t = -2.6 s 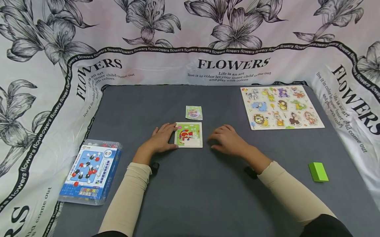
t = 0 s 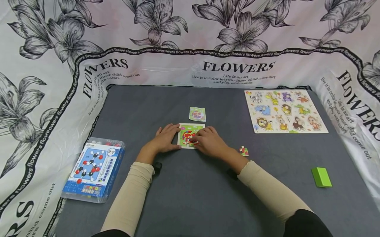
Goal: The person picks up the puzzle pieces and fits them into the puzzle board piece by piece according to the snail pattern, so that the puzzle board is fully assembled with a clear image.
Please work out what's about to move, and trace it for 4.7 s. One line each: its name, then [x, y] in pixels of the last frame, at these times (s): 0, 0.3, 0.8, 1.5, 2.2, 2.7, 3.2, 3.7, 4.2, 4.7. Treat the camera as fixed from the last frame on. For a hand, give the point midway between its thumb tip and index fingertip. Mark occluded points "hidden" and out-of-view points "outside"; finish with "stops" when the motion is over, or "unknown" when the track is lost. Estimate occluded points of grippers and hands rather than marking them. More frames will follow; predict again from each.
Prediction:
green and red corner puzzle piece: [244, 151] [244, 151] [244, 151] [244, 151] [244, 150] [244, 151] [241, 150] [219, 144] [201, 142] hidden
right hand: [196, 143] [195, 144] [194, 144] [210, 143] [244, 150] [246, 151] [243, 150] [221, 145] [203, 144] unknown

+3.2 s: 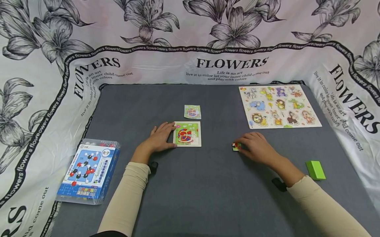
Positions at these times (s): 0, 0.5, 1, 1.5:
green and red corner puzzle piece: [236, 146] [214, 141] [196, 140] hidden
right hand: [239, 147] [216, 143] [199, 142] unknown

